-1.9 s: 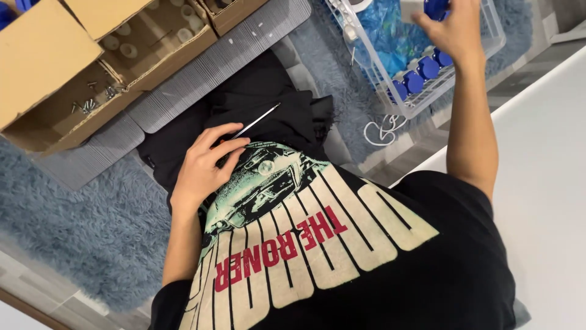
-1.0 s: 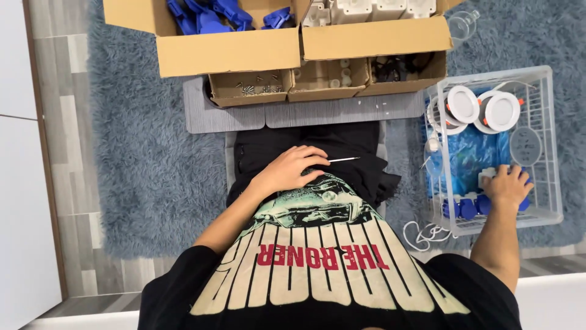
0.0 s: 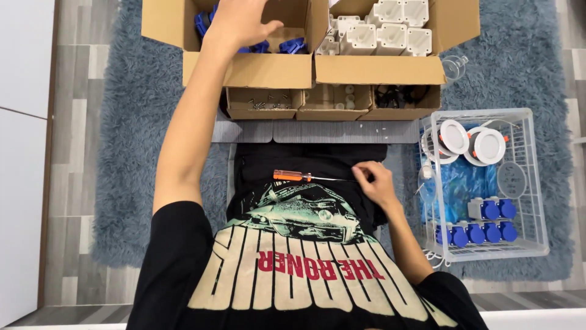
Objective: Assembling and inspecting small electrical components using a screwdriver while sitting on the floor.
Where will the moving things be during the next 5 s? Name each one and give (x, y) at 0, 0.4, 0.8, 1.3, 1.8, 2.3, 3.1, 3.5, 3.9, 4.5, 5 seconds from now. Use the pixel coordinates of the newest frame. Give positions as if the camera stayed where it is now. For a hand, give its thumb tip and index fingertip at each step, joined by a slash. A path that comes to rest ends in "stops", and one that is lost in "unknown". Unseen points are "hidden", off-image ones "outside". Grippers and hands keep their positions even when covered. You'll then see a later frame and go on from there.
blue socket cover with black core: hidden hidden (293, 34) (290, 26) (268, 56) (286, 132) (304, 134) (303, 130) stops
black rubber gasket: hidden hidden hidden hidden hidden hidden hidden hidden hidden (401, 89) (390, 116)
left hand: (276, 23)/outside (283, 50)/(275, 16) (277, 44)/(299, 32) (276, 18)/(299, 20) (254, 55)/(261, 33) (275, 139)/(286, 115) (310, 151)/(310, 123) (310, 146)/(310, 121) (310, 145)/(310, 121) stops
right hand: (356, 171)/(357, 169) (348, 167)/(350, 167) (340, 167)/(344, 168) (336, 166)/(340, 169) (352, 145)/(353, 148) (395, 99)/(397, 104) (372, 87)/(391, 89) (386, 97)/(401, 88) (396, 97)/(403, 87) (399, 87)/(399, 84) (399, 105)/(401, 103)

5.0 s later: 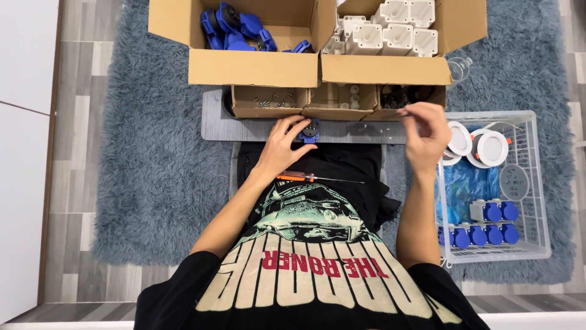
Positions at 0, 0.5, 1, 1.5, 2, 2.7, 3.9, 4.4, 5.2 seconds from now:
black rubber gasket: (394, 119) (331, 135) (324, 142) (320, 140) (316, 122) (315, 123) (313, 126) (317, 129) (321, 134)
left hand: (315, 143)/(311, 120) (311, 142)/(321, 139) (309, 143)/(311, 144) (308, 141)/(311, 141) (306, 128)/(307, 128) (309, 128)/(309, 129) (315, 142)/(305, 121) (315, 145)/(307, 118) (321, 145)/(310, 120)
right hand: (403, 109)/(405, 106) (340, 140)/(344, 129) (338, 147)/(339, 135) (328, 144)/(327, 143) (325, 127)/(323, 126) (323, 129)/(322, 128) (324, 133)/(322, 133) (332, 121)/(328, 116) (331, 122)/(332, 122)

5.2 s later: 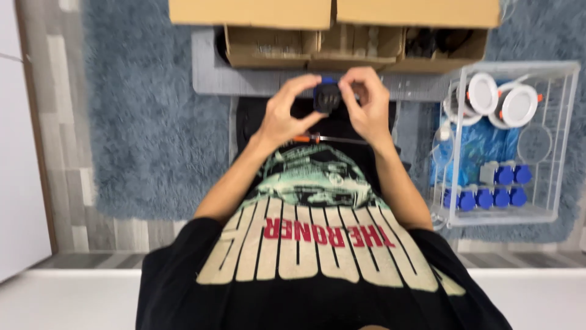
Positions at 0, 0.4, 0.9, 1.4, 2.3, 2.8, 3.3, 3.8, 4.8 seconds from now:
blue socket cover with black core: (327, 95) (329, 98) (330, 102) (327, 108) (321, 103) (301, 89) (283, 87) (282, 85) (302, 105)
black rubber gasket: (328, 97) (330, 100) (330, 104) (327, 109) (323, 104) (302, 89) (285, 87) (286, 85) hidden
white plastic socket housing: outside outside outside outside outside outside outside outside (324, 116)
left hand: (327, 110)/(316, 81) (327, 111)/(320, 82) (327, 115)/(324, 86) (321, 111)/(323, 91) (308, 103)/(320, 81) (298, 121)/(294, 65) (285, 114)/(279, 61) (281, 106)/(276, 60) (314, 133)/(305, 78)
right hand: (341, 83)/(342, 82) (344, 85)/(345, 83) (342, 89)/(344, 87) (342, 96)/(342, 86) (335, 85)/(334, 69) unknown

